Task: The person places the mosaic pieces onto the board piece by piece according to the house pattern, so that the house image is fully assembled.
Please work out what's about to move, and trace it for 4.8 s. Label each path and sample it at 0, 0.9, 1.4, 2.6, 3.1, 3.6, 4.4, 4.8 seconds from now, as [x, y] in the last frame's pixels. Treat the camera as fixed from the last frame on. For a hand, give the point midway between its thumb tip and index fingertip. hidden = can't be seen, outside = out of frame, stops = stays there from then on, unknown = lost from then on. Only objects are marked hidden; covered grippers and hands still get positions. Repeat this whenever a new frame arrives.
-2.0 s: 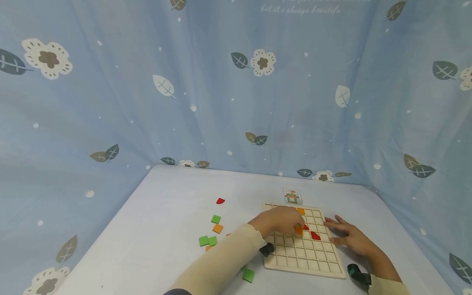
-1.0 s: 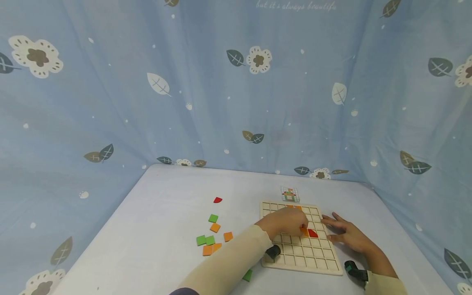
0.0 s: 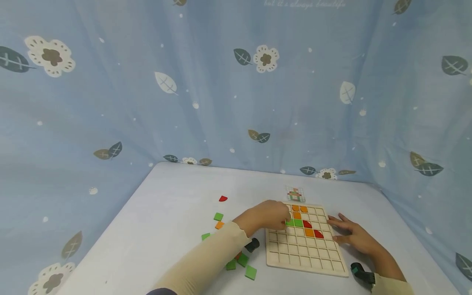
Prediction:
orange square tile: [233, 236] [233, 236] hidden [233, 234] [238, 233] [249, 229] [264, 225] [277, 223]
left hand: [284, 230] [255, 234] [243, 237] [232, 240] [237, 239] [249, 235] [263, 230] [277, 230]

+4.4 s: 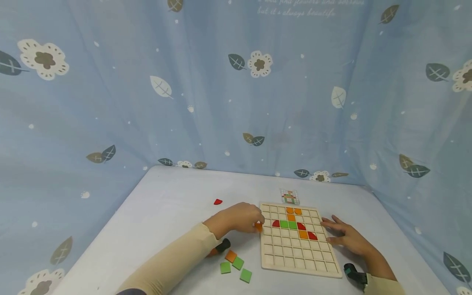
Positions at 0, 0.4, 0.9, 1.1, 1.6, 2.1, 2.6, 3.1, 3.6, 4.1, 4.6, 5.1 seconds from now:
orange square tile: [259, 227] [271, 225] [286, 227] [291, 229] [295, 231] stops
left hand: [258, 233] [272, 233] [288, 234] [294, 235] [296, 237] [297, 238] [292, 239] [292, 238] [282, 237] [270, 236] [260, 240] [247, 244]

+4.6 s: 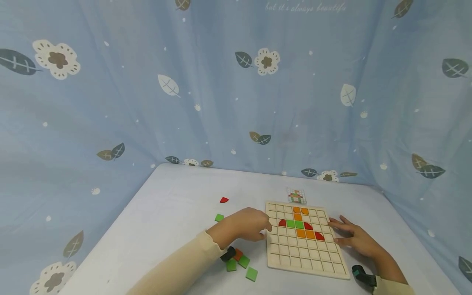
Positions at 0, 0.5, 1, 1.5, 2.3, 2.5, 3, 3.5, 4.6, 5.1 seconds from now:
orange square tile: [238, 255] [238, 255] [238, 255] [238, 255] [238, 254] [237, 252] [239, 250] [248, 241] [281, 228] [287, 227]
left hand: [266, 239] [253, 243] [245, 246] [235, 260] [237, 259] [238, 259] [237, 256] [247, 246] [281, 235] [288, 234]

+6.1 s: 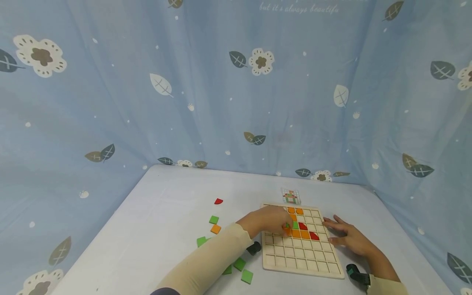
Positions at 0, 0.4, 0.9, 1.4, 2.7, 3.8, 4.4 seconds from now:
left hand: [289, 237] [287, 239] [287, 239] [275, 237] [232, 245] [215, 256] [216, 255]

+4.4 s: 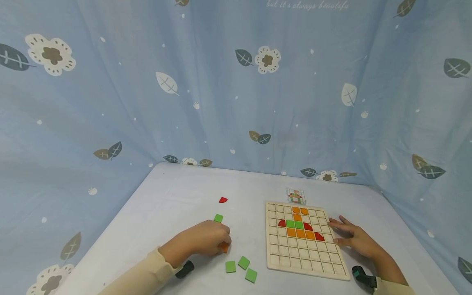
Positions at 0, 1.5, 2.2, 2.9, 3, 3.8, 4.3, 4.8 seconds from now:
orange square tile: [224, 247] [257, 230] [272, 226] [282, 228] stops
left hand: [220, 253] [256, 235] [274, 232] [282, 234] [282, 234] [281, 237] [280, 237] [270, 229]

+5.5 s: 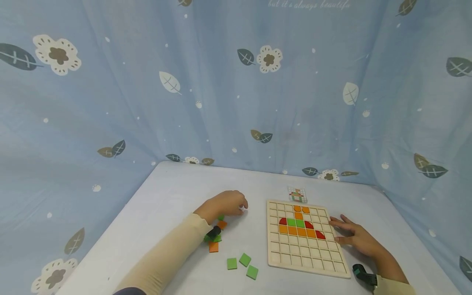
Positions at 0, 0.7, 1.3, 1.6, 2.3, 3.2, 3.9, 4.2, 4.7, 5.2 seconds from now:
red quarter-circle tile: [225, 198] [226, 197] [226, 198] [227, 199] [226, 204] [235, 204] [248, 210] [255, 215] [266, 219] [271, 222]
left hand: [243, 215] [225, 202] [223, 201] [227, 206] [225, 209] [235, 209] [248, 215] [255, 220] [265, 226] [271, 230]

